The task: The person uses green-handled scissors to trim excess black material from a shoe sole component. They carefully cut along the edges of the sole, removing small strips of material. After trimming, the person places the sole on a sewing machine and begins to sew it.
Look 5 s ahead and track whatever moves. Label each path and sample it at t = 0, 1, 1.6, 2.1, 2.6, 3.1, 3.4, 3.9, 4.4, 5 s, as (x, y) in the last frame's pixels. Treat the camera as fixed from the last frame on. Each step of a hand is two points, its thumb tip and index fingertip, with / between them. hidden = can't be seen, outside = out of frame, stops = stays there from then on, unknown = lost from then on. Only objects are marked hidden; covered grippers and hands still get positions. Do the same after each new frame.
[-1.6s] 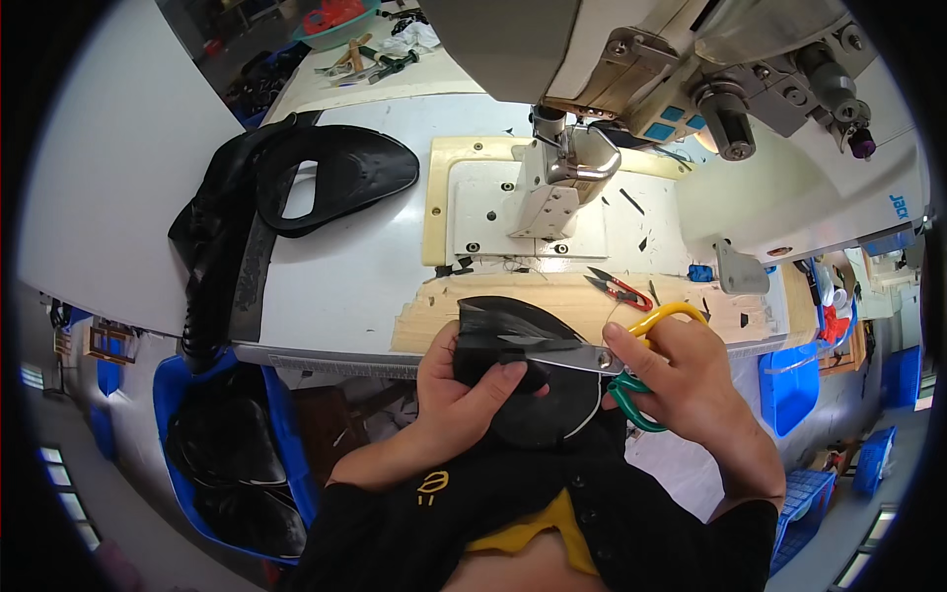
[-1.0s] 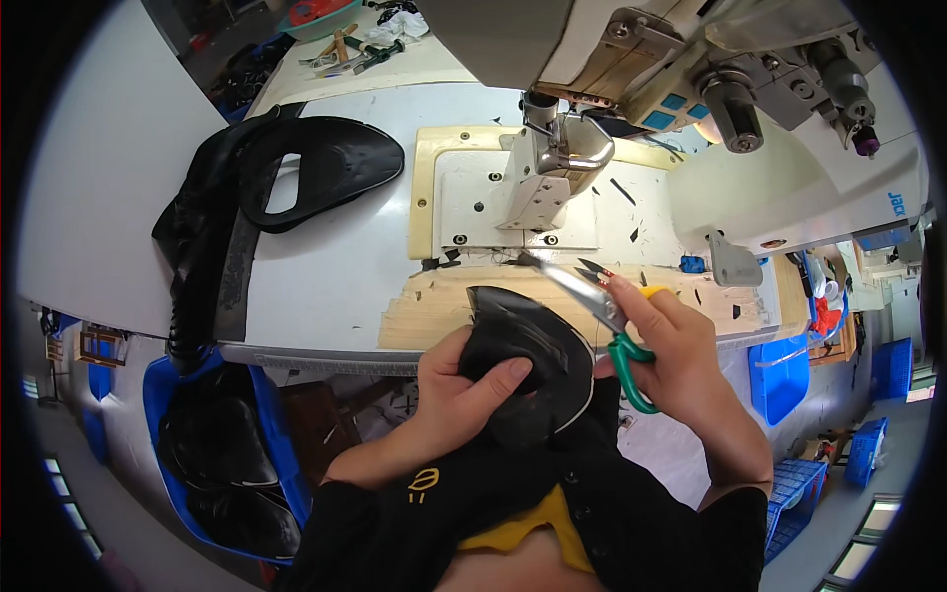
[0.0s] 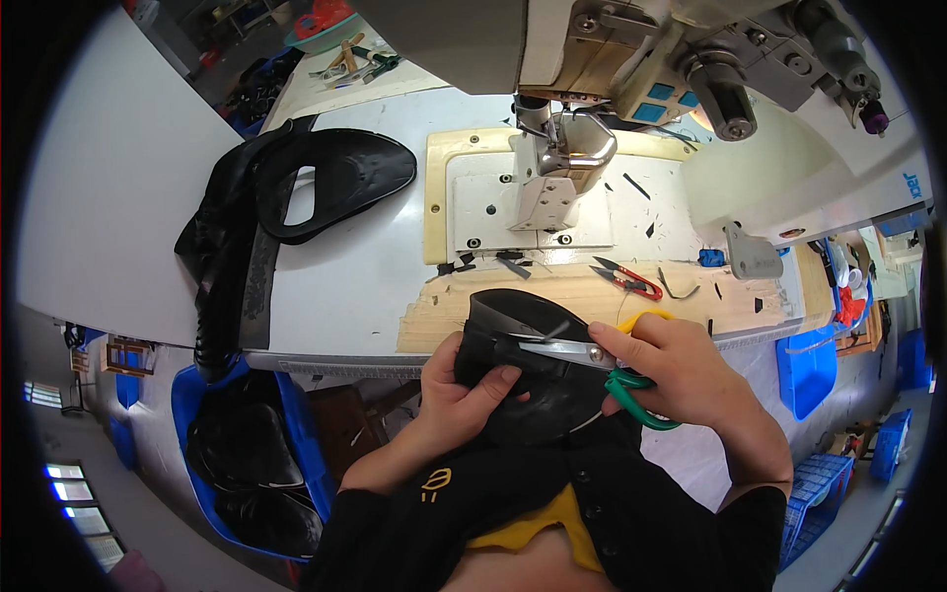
green and yellow handled scissors: (599, 355) (585, 344) (589, 340) (597, 326) (597, 319) (602, 318) (599, 320) (626, 301) (719, 341) (825, 278)
black leather shoe piece: (530, 370) (517, 360) (523, 358) (534, 355) (542, 352) (544, 357) (542, 359) (510, 321) (555, 328) (555, 328)
thin black trimmed strip: hidden hidden hidden hidden hidden hidden hidden (535, 272) (620, 264) (712, 342)
left hand: (513, 369)/(508, 342) (490, 347)/(474, 309) (496, 336)/(482, 301) (509, 336)/(504, 305) (510, 322)/(507, 294) (512, 325)/(506, 304) (520, 329)/(516, 304) (506, 290)/(472, 216) (630, 256)/(633, 257) (712, 402)/(721, 397)
right hand: (610, 405)/(594, 333) (596, 389)/(584, 322) (591, 402)/(579, 314) (603, 373)/(595, 298) (607, 348)/(599, 289) (612, 348)/(603, 287) (612, 348)/(600, 283) (625, 339)/(631, 272) (716, 369)/(738, 321) (829, 294)/(827, 267)

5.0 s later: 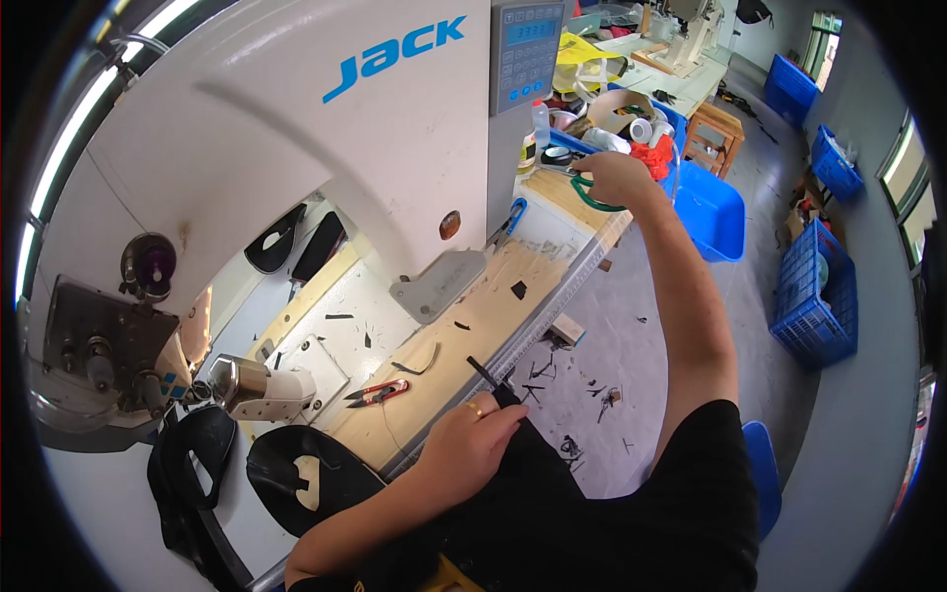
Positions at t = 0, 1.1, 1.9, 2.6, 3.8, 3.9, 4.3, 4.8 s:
green and yellow handled scissors: (582, 178) (557, 192) (352, 447) (228, 453) (229, 478) (226, 466) (232, 458) (249, 467)
black leather shoe piece: (314, 477) (314, 477) (312, 495) (273, 501) (239, 516) (242, 514) (248, 513) (252, 514)
left hand: (512, 426)/(516, 417) (429, 484)/(426, 472) (259, 472)/(262, 453) (221, 468)/(224, 452) (248, 498)/(245, 494) (251, 496)/(249, 492) (261, 493)/(260, 489) (265, 493)/(261, 488)
right hand: (598, 185)/(575, 168) (565, 190)/(552, 178) (390, 459)/(322, 441) (243, 486)/(220, 441) (248, 491)/(201, 473) (251, 487)/(206, 466) (256, 484)/(217, 459) (266, 479)/(225, 461)

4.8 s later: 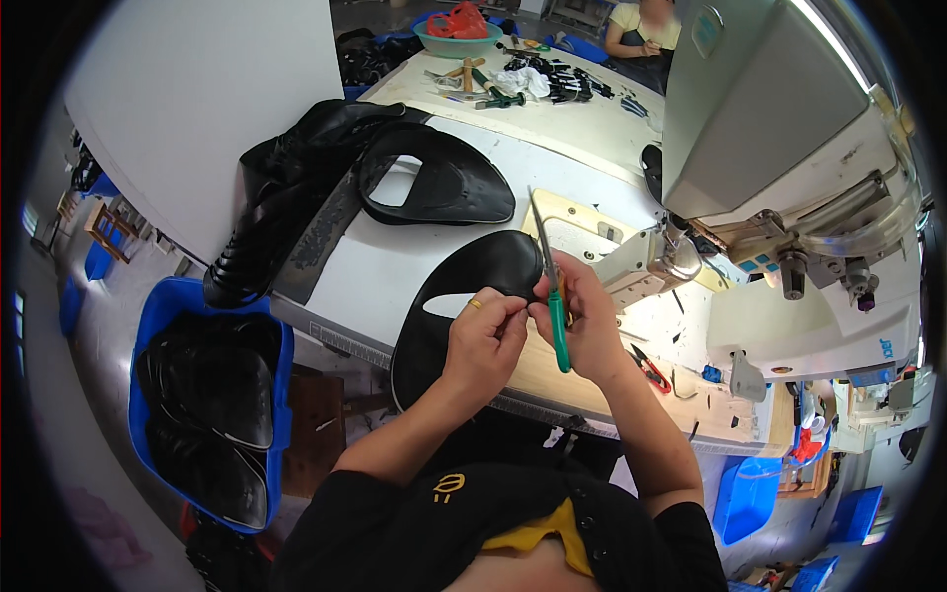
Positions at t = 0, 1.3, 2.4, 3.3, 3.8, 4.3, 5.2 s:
green and yellow handled scissors: (553, 287) (560, 299) (587, 334) (591, 334) (571, 340) (560, 346) (539, 362)
black leather shoe piece: (459, 296) (462, 308) (461, 305) (479, 299) (476, 336) (365, 302) (356, 252)
left hand: (522, 314)/(525, 306) (533, 324)/(533, 320) (511, 305)/(518, 299) (508, 305)/(518, 299) (529, 310)/(539, 271) (315, 241)/(304, 230) (387, 171)/(376, 160)
right hand: (536, 307)/(546, 254) (537, 325)/(549, 270) (577, 365)/(595, 315) (573, 361)/(599, 311) (547, 362)/(577, 319) (540, 368)/(564, 324) (530, 385)/(548, 343)

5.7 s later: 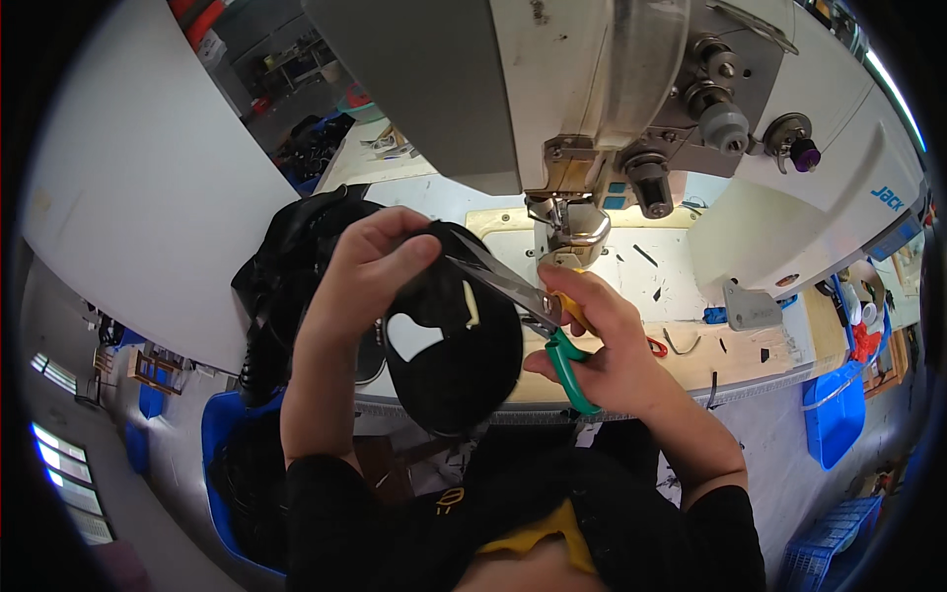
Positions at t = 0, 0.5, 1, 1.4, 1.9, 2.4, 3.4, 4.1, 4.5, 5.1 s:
green and yellow handled scissors: (552, 317) (532, 320) (529, 320) (506, 329) (487, 347) (480, 334) (508, 324) (491, 359) (533, 309) (557, 341)
black leather shoe piece: (451, 333) (499, 379) (490, 370) (489, 363) (484, 368) (470, 389) (468, 375) (468, 374) (477, 378) (477, 373)
left hand: (430, 239)/(434, 235) (475, 275)/(470, 265) (506, 368)/(502, 353) (508, 353)/(508, 345) (504, 348)/(507, 345) (494, 364)/(497, 358) (508, 351)/(510, 346) (503, 348)/(508, 345) (495, 345)/(500, 339) (491, 351)/(496, 345)
right hand: (528, 366)/(540, 273) (529, 349)/(528, 300) (529, 349)/(522, 298) (517, 355)/(491, 305) (506, 358)/(478, 313) (507, 357)/(470, 300) (511, 352)/(503, 298) (518, 363)/(484, 323) (527, 338)/(521, 288) (563, 367)/(553, 319)

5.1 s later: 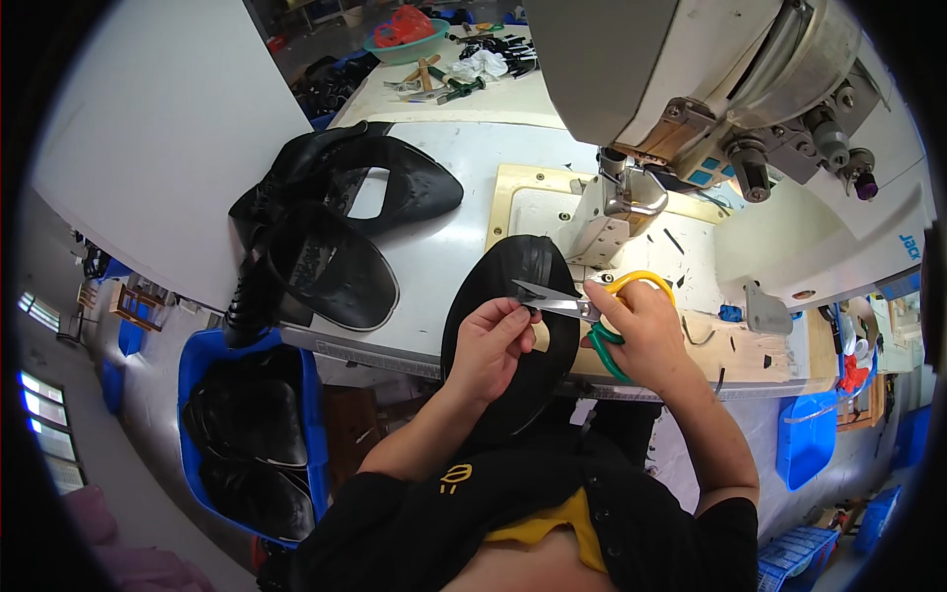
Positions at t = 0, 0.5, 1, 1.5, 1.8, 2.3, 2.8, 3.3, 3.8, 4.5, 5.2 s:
green and yellow handled scissors: (589, 311) (604, 307) (585, 302) (590, 334) (606, 338) (590, 335) (600, 343) (605, 339) (620, 316) (590, 346) (578, 347)
black leather shoe piece: (509, 333) (516, 341) (507, 354) (518, 333) (524, 331) (529, 335) (535, 343) (543, 343) (543, 343) (525, 346) (534, 351)
left hand: (520, 311)/(526, 306) (525, 316)/(519, 318) (511, 327)/(519, 308) (474, 294)/(461, 273) (479, 294)/(467, 275) (497, 317)/(496, 291) (511, 338)/(513, 319) (526, 342)/(517, 334) (516, 329)/(508, 317) (485, 322)/(479, 301) (513, 346)/(507, 322)
right hand: (590, 339)/(591, 288) (590, 339)/(607, 288) (570, 329)/(588, 284) (583, 371)/(595, 308) (594, 375)/(608, 313) (588, 371)/(595, 308) (605, 367)/(602, 312) (604, 371)/(602, 309) (600, 362)/(615, 294) (576, 394)/(584, 326) (575, 391)/(576, 322)

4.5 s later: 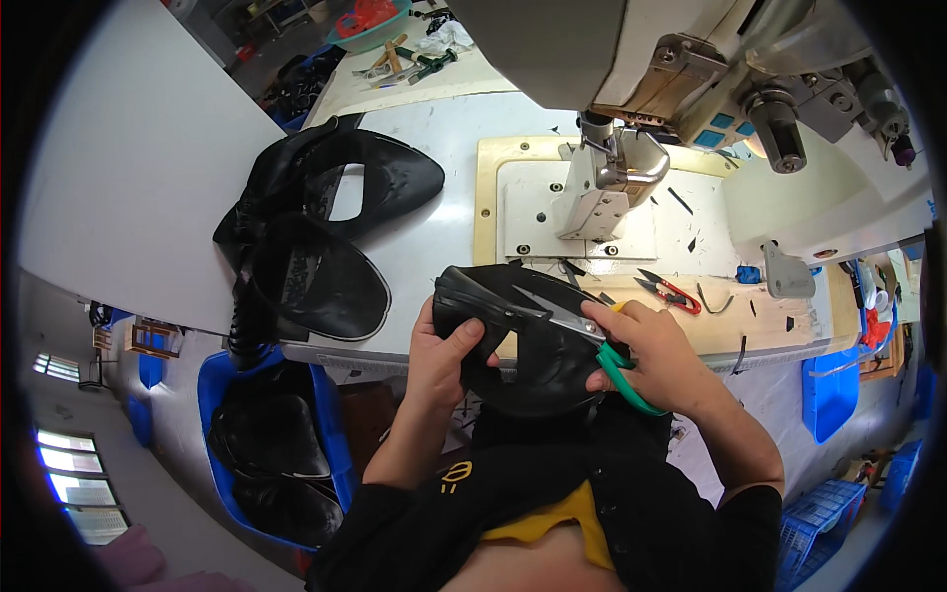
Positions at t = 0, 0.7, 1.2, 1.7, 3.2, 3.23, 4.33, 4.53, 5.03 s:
green and yellow handled scissors: (598, 332) (584, 337) (593, 323) (584, 335) (593, 336) (597, 335) (609, 305) (594, 313) (603, 316)
black leather shoe piece: (525, 340) (535, 347) (547, 345) (526, 339) (533, 338) (533, 338) (546, 335) stops
left hand: (479, 321)/(471, 296) (511, 345)/(503, 318) (525, 355)/(516, 327) (486, 329)/(477, 297) (490, 310)/(475, 287) (491, 310)/(476, 287) (507, 310)/(500, 289) (523, 321)/(517, 293) (532, 333)/(530, 306)
right hand: (587, 386)/(589, 310) (585, 384)/(578, 310) (594, 371)/(594, 298) (582, 380)/(579, 312) (602, 363)/(596, 311) (601, 364)/(597, 309) (610, 349)/(608, 282) (598, 356)/(590, 288) (605, 354)/(600, 289)

